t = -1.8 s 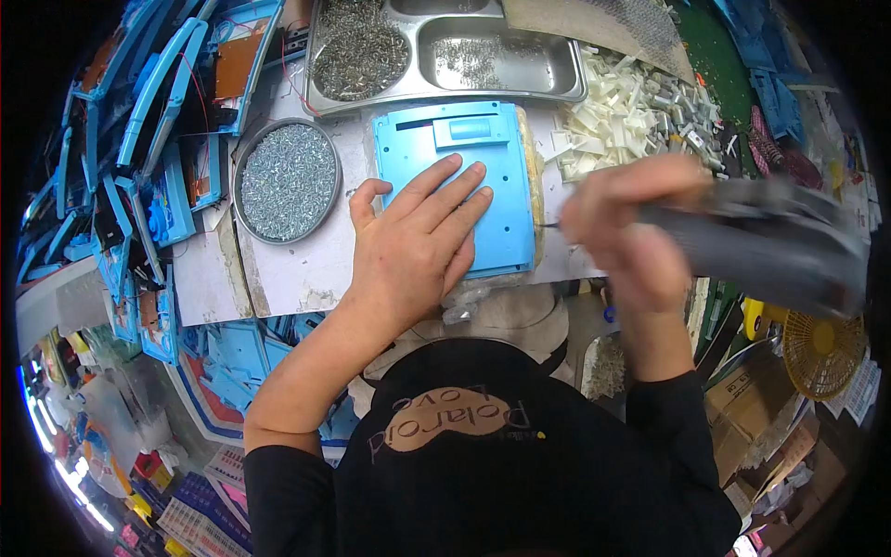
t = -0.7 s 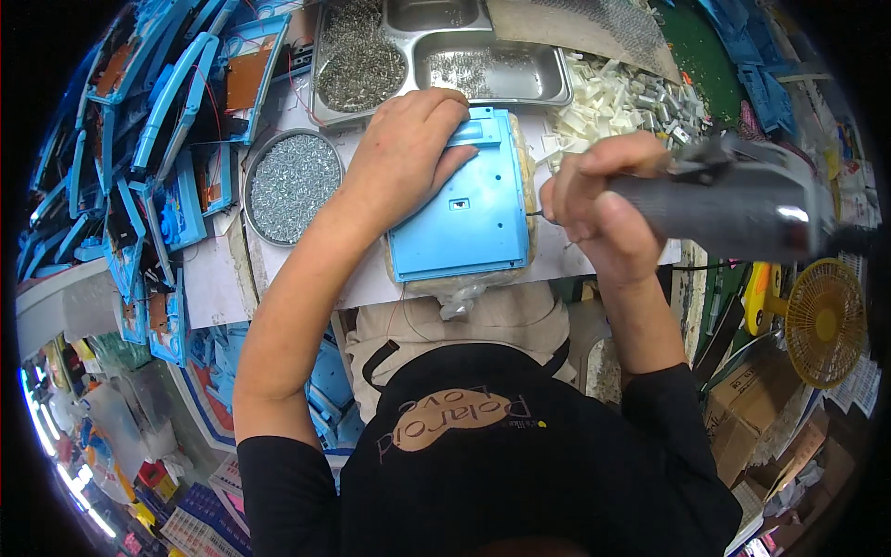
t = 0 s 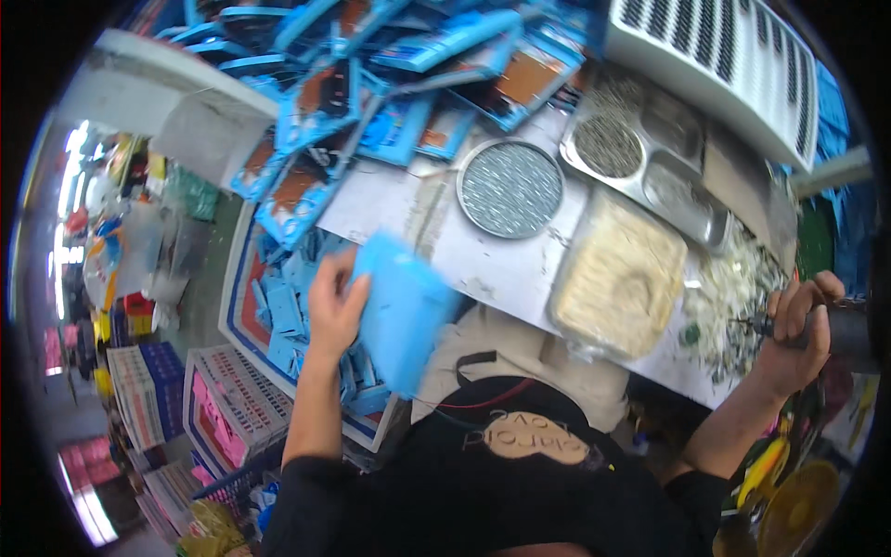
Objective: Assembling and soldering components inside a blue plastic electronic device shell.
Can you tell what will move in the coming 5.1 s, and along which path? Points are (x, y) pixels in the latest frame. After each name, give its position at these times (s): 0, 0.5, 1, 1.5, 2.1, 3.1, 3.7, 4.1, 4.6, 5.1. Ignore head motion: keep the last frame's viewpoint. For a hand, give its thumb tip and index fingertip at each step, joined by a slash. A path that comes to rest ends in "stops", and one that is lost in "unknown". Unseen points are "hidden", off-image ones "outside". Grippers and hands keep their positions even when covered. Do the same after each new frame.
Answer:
dark grey electric screwdriver: (791, 329) (808, 249) (729, 52) stops
closed blue plastic device shell: (401, 313) (337, 338) (337, 338) (337, 338) (337, 338) hidden hidden hidden hidden hidden
open blue shell with circuit board: (295, 198) (295, 198) (281, 269) (356, 241) (506, 308) (686, 301) (644, 313) (664, 303) (621, 270) (610, 274)
open blue shell with circuit board: (317, 104) (317, 104) (317, 104) (317, 104) (317, 104) (328, 321) outside hidden hidden hidden
open blue shell with circuit board: hidden (298, 168) (298, 168) (298, 168) (298, 168) (298, 168) hidden hidden hidden (302, 124)
left hand: (366, 275)/(359, 259) (312, 302)/(290, 305) (275, 296)/(283, 283) (323, 266)/(331, 247) (406, 362)/(410, 338) (315, 308)/(318, 316) (317, 26)/(336, 13) outside (555, 341)/(579, 323) (336, 163)/(288, 151)
right hand: (821, 313)/(819, 265) (792, 229)/(784, 202) (813, 300)/(846, 275) (561, 317)/(546, 302) (561, 283)/(543, 279) (749, 319)/(742, 296) (717, 326)/(690, 310) (723, 327)/(700, 310) (660, 273)/(666, 290) (662, 276)/(671, 292)

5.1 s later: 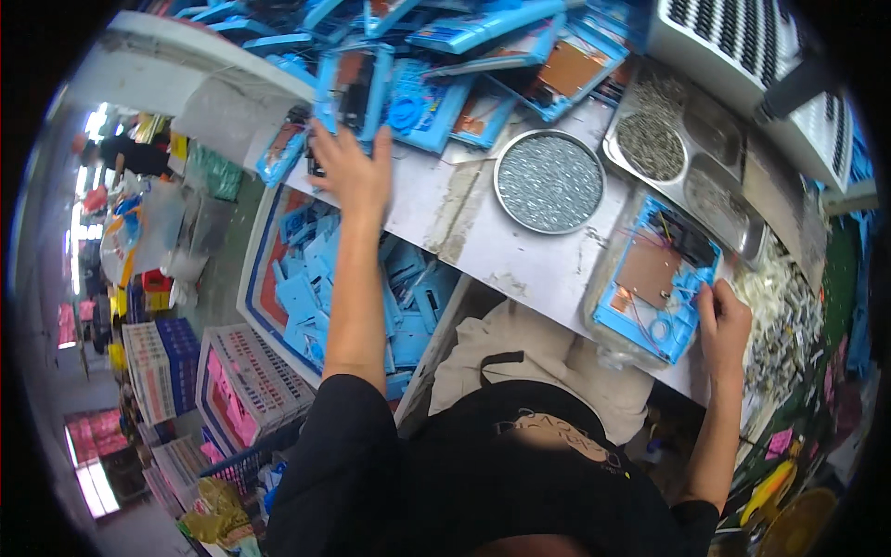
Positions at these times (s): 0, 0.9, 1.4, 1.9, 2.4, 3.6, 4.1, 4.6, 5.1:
white plastic lever piece: hidden hidden hidden hidden hidden hidden hidden (795, 323) (760, 365)
left hand: (385, 133)/(335, 117) (554, 302)/(572, 242) (608, 376)/(635, 366) (552, 364)/(558, 357) (580, 329)/(591, 318) (576, 327)/(593, 314) (574, 325)/(591, 312) (721, 222)/(716, 211) (743, 226)/(751, 219)
right hand: (704, 288)/(711, 305) (712, 297)/(713, 308) (660, 371)/(675, 329) (594, 329)/(608, 313) (825, 252)/(824, 246) (668, 335)/(672, 323) (715, 323)/(723, 303) (794, 323)/(800, 311) (753, 374)/(766, 356)

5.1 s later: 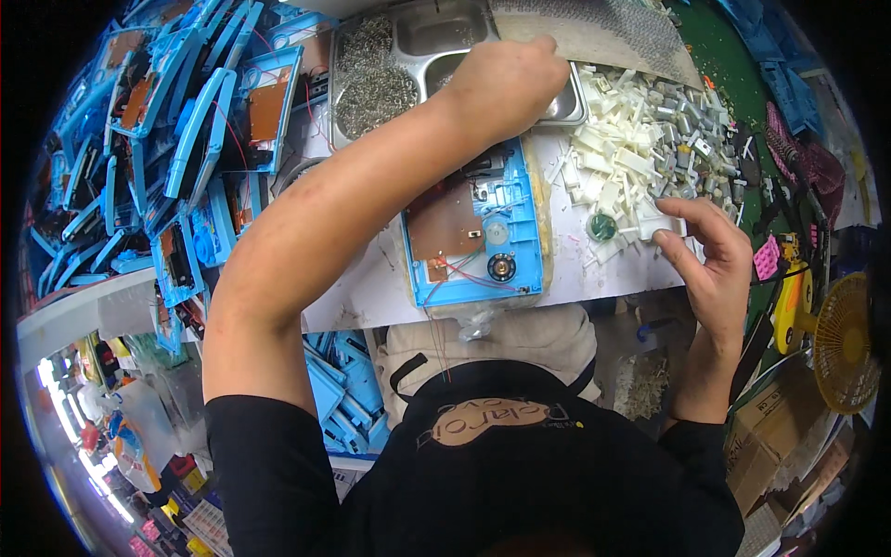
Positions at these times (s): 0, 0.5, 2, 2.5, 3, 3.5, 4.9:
white plastic lever piece: (660, 223) (524, 297) (511, 230) (507, 234) (512, 231) (500, 232) hidden
left hand: (541, 89)/(545, 76) (448, 287)/(452, 264) (468, 229)/(465, 222) (469, 230)/(466, 223) (472, 233)/(467, 225) (470, 230)/(469, 222) (638, 229)/(629, 210)
right hand: (658, 238)/(662, 207) (539, 313)/(536, 277) (550, 241)/(535, 216) (542, 245)/(529, 223) (539, 243)/(531, 220) (544, 253)/(528, 227) (656, 213)/(652, 206)

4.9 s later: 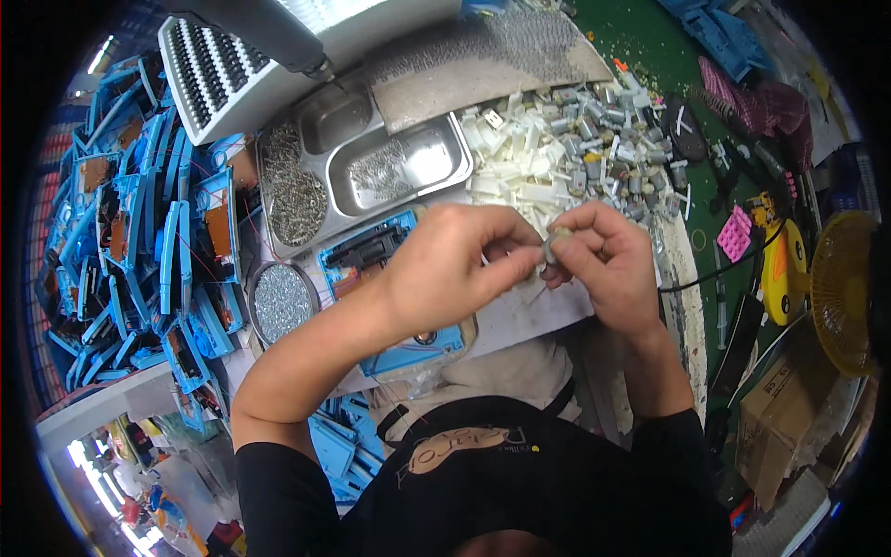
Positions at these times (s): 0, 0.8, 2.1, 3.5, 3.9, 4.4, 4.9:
small silver motor: (554, 248) (579, 239) (511, 271) (425, 359) (431, 347) (459, 258) (414, 266)
left hand: (534, 270)/(525, 252) (499, 67)/(479, 60) (435, 351)/(437, 336) (428, 360)/(414, 350) (430, 356)/(416, 348) (413, 309)/(411, 297) (375, 321)/(352, 304)
right hand: (551, 247)/(553, 237) (571, 268)/(576, 210) (523, 294)/(506, 250) (454, 363)/(429, 350) (459, 352)/(427, 337) (480, 267)/(470, 235) (440, 267)/(434, 249)

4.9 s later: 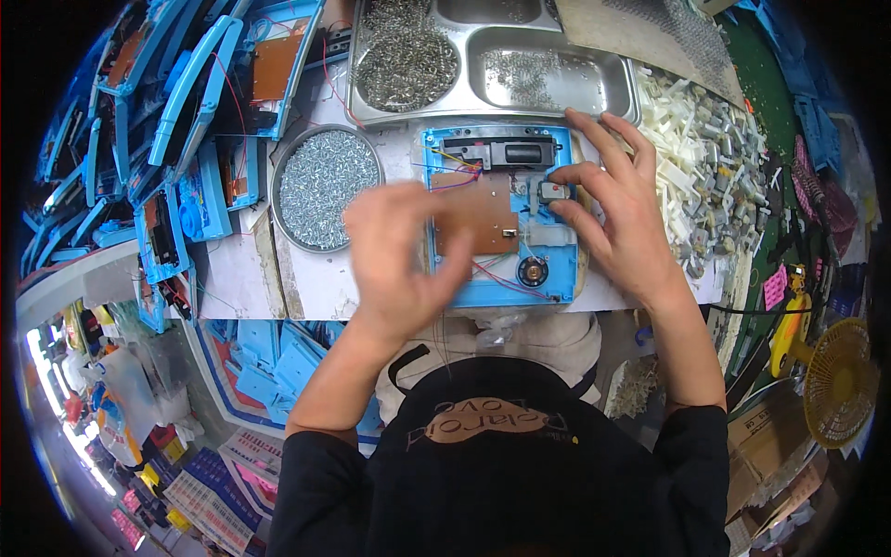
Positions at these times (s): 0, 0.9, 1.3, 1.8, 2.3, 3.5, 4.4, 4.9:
small silver motor: (554, 191) (523, 195) (538, 193) (555, 191) stops
left hand: (470, 238)/(456, 207) (446, 215)/(447, 196) (530, 192)/(544, 166) (519, 194)/(517, 185) (529, 195)/(528, 182) (529, 210)/(532, 195) stops
right hand: (562, 202)/(568, 180) (529, 194)/(525, 181) (551, 189)/(560, 178) (670, 225)/(682, 217) (836, 262)/(830, 249) (641, 285)/(653, 262) (656, 294)/(673, 274) (651, 293)/(668, 271)

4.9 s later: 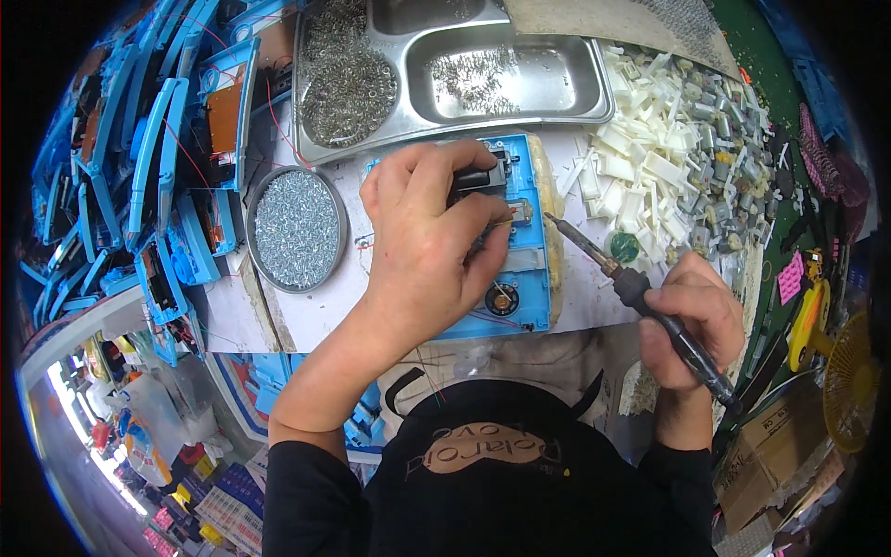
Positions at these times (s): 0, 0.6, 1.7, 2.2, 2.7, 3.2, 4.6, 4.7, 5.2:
black soldering iron: (643, 299) (636, 279) (616, 286) (632, 288) (638, 284) (660, 250) (598, 227) (597, 255) (565, 270)
left hand: (489, 236)/(496, 218) (492, 216)/(505, 206) (496, 218)/(511, 207) (494, 219)/(508, 208) (483, 227)/(487, 197) (412, 227)/(413, 213) (459, 213)/(447, 207) (456, 208)/(444, 207) (450, 205)/(441, 203)
right hand: (637, 316)/(653, 294) (632, 297)/(648, 273) (614, 296)/(626, 284) (626, 299)/(641, 286) (635, 298)/(653, 281) (649, 287)/(671, 239) (571, 258)/(592, 206) (582, 279)/(605, 235) (556, 281)/(565, 256)

